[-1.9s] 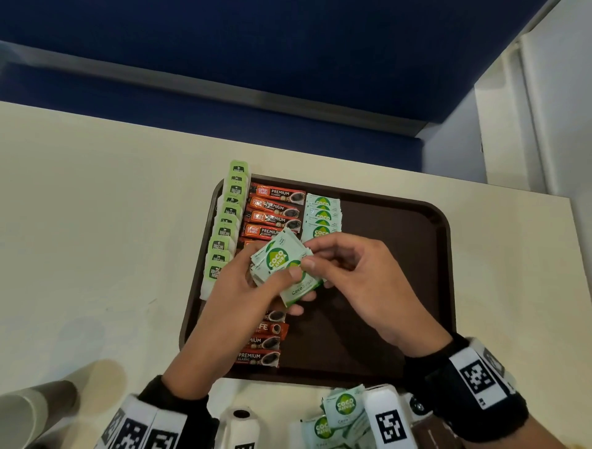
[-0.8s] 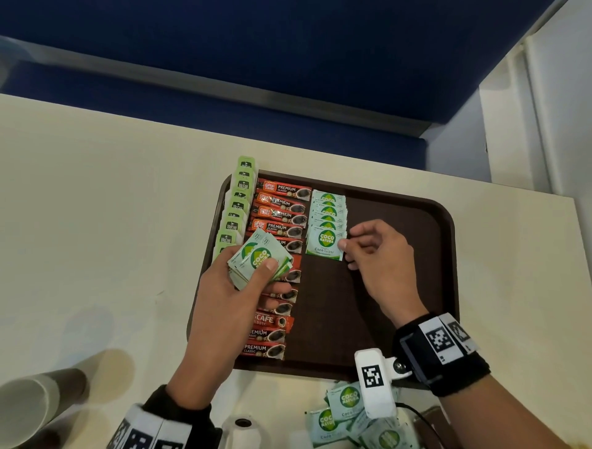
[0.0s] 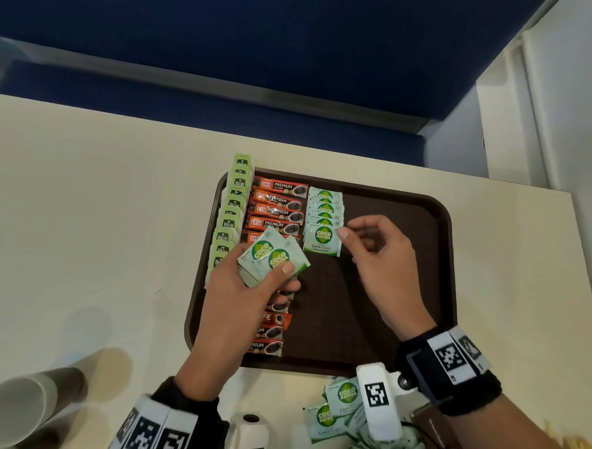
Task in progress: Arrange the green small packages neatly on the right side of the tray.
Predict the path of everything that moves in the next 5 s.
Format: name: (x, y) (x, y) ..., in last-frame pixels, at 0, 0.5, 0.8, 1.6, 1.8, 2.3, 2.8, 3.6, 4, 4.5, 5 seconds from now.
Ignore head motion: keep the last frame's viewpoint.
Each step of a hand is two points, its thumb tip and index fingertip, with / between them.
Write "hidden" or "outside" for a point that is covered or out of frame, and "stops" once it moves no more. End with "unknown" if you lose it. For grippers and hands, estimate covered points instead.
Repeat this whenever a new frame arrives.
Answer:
small stack of green Coco sugar packets: (265, 258) (272, 263) (263, 260) (261, 262) (266, 271) (259, 271) (259, 271) (260, 274) (261, 275) (279, 278) (259, 268)
green Coco sugar packet: (285, 258) (324, 265) (328, 249) (321, 246) (319, 245) (319, 245) hidden hidden hidden hidden hidden
green Coco sugar packet: hidden hidden hidden hidden (291, 267) (307, 270) (324, 257) (322, 254) stops
green Coco sugar packet: hidden hidden hidden hidden hidden hidden hidden hidden hidden (301, 279) (326, 271)
left hand: (289, 262)/(278, 245) (279, 258)/(280, 249) (268, 254)/(268, 247) (269, 257)/(265, 247) (295, 276)/(279, 257) (279, 266)/(270, 255) (272, 266)/(265, 255) (274, 269)/(264, 257) (276, 272)/(267, 260) (303, 286)/(291, 265) (256, 266)/(258, 254)
right hand: (343, 229)/(350, 226) (336, 263)/(336, 256) (336, 251)/(344, 243) (336, 239)/(350, 232) (320, 245)/(324, 238) (324, 274)/(327, 257) (338, 260)/(352, 246) (336, 257)/(352, 242) (337, 253)/(356, 241) (318, 278)/(320, 273) (339, 268)/(340, 265)

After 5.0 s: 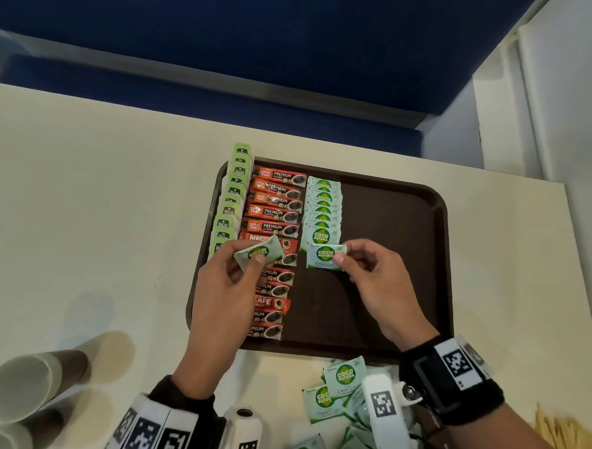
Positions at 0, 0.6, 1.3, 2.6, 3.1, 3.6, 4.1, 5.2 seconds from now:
small stack of green Coco sugar packets: (259, 253) (255, 254) (294, 268) (318, 255) stops
green Coco sugar packet: (325, 256) (318, 249) (319, 244) hidden hidden hidden hidden hidden
bunch of green Coco sugar packets: (342, 392) (342, 392) (342, 392) (342, 392) (342, 392) (342, 392) (351, 395) (343, 374)
left hand: (256, 250)/(258, 238) (255, 251)/(253, 239) (292, 272)/(279, 257) (266, 264)/(266, 260) (282, 281)/(287, 285) (339, 384)/(343, 368) (339, 405)/(348, 367) (348, 417)/(348, 369)
right hand: (337, 254)/(338, 251) (328, 249)/(348, 235) (309, 271)/(312, 267) (327, 262)/(343, 250) (364, 258)/(369, 252) (385, 395)/(393, 375) outside (341, 420)/(367, 383)

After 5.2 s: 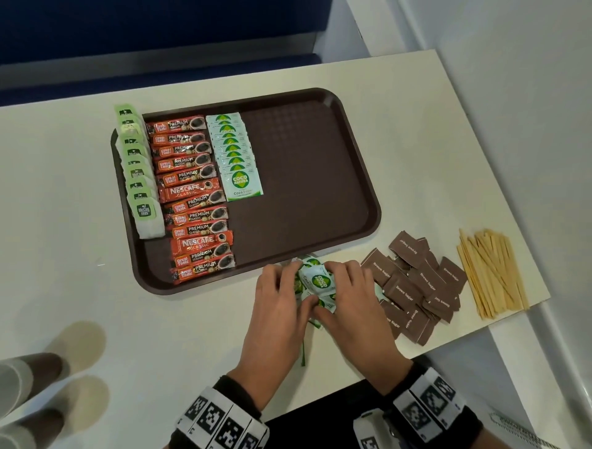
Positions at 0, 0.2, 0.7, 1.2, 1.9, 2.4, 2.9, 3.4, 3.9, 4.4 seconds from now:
bunch of green Coco sugar packets: (315, 282) (314, 283) (311, 274) (289, 252) (259, 235) (235, 238) (214, 242) (207, 245) stops
green Coco sugar packet: hidden hidden hidden (291, 223) (265, 147) (219, 156) (240, 168) (219, 175) stops
left hand: (314, 298)/(302, 263) (310, 294)/(306, 267) (311, 276)/(314, 253) (292, 239)/(292, 218) (267, 194)/(259, 184) (235, 197)/(230, 193) (205, 205)/(204, 202) (190, 209)/(189, 205) stops
right hand: (311, 304)/(322, 269) (311, 301)/(319, 274) (309, 281)/(314, 269) (280, 260)/(281, 237) (281, 197)/(277, 202) (265, 193)/(261, 194) (280, 181)/(269, 175) (255, 183)/(264, 164) (254, 181)/(263, 166) (254, 177)/(267, 165)

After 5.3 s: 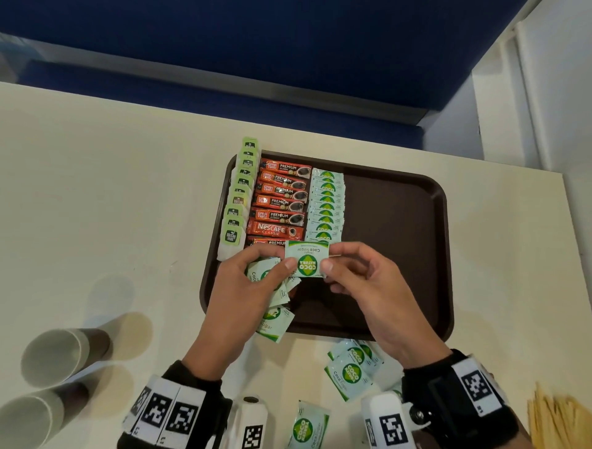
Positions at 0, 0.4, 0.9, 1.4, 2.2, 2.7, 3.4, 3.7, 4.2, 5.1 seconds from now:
bunch of green Coco sugar packets: (271, 282) (276, 274) (282, 271) (263, 270) (265, 269) (271, 249) (282, 277) (273, 272) (270, 274) (290, 266)
green Coco sugar packet: (306, 259) (338, 247) (315, 251) (321, 262) (321, 260) (320, 257) hidden hidden hidden hidden
green Coco sugar packet: hidden hidden hidden hidden hidden (293, 286) (329, 265) (321, 275) (320, 270) hidden
left hand: (293, 261)/(287, 257) (296, 256)/(297, 250) (305, 253)/(301, 243) (284, 251)/(281, 240) (286, 249)/(282, 239) (290, 234)/(283, 224) (301, 258)/(301, 257) (290, 250)/(290, 249) (286, 252)/(286, 251) (297, 253)/(311, 234)
right hand: (326, 263)/(329, 252) (344, 246)/(335, 233) (332, 259)/(333, 254) (337, 261)/(344, 255) (336, 260)/(347, 252) (296, 287)/(300, 279) (341, 271)/(341, 267) (329, 279)/(338, 268) (328, 275)/(343, 261) (312, 271)/(320, 261)

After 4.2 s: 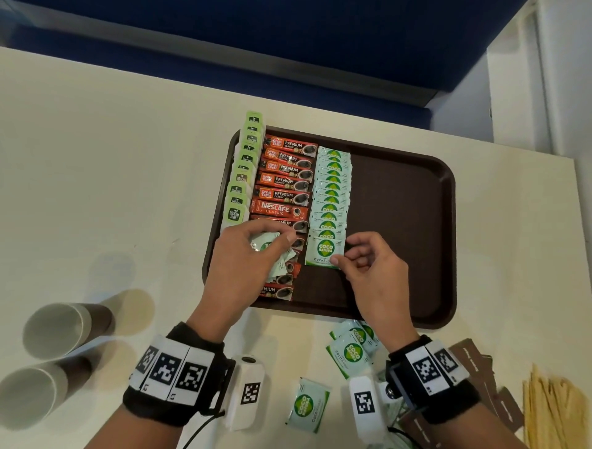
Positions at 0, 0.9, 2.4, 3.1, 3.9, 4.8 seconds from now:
bunch of green Coco sugar packets: (275, 253) (295, 245) (268, 249) (287, 245) (267, 247) (263, 249)
green Coco sugar packet: hidden (314, 246) (323, 260) (320, 262) (316, 265) hidden
green Coco sugar packet: hidden hidden hidden hidden (336, 256) (322, 269)
left hand: (291, 231)/(291, 230) (303, 232)/(318, 213) (287, 237)/(286, 221) (312, 235)/(310, 223) (281, 234)/(279, 218) (278, 236)/(276, 220)
right hand: (333, 256)/(348, 242) (318, 250)/(326, 240) (337, 254)/(351, 243) (297, 268)/(319, 246) (352, 258)/(349, 250) (338, 265)/(351, 252)

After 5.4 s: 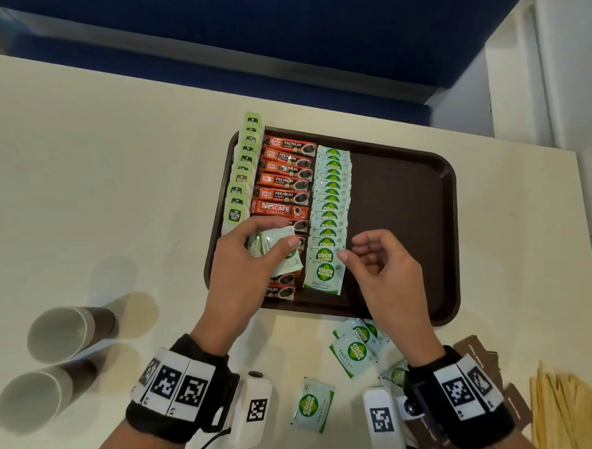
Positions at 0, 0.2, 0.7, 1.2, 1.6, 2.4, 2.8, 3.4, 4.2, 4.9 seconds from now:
bunch of green Coco sugar packets: (276, 249) (288, 246) (286, 249) (269, 240) (270, 240) (282, 248) (264, 241) (269, 244) (291, 196) (277, 192)
green Coco sugar packet: hidden hidden (342, 240) (323, 282) (323, 281) (323, 281) hidden hidden hidden hidden
green Coco sugar packet: hidden hidden hidden hidden hidden (344, 241) (322, 289) stops
green Coco sugar packet: hidden hidden hidden hidden hidden hidden hidden hidden (326, 209) (341, 135)
left hand: (293, 237)/(285, 223) (312, 235)/(303, 218) (290, 239)/(300, 221) (273, 231)/(272, 211) (277, 233)/(269, 209) (291, 245)/(286, 221) (273, 235)/(263, 211) (276, 238)/(267, 213) (308, 191)/(307, 180) (292, 186)/(288, 178)
right hand: (342, 251)/(355, 244) (318, 256)/(328, 247) (354, 248)/(348, 236) (333, 283)/(333, 269) (337, 273)/(338, 258) (360, 244)/(354, 235) (335, 283)/(327, 278) (331, 282)/(327, 270) (331, 211)/(332, 200) (352, 133)/(354, 124)

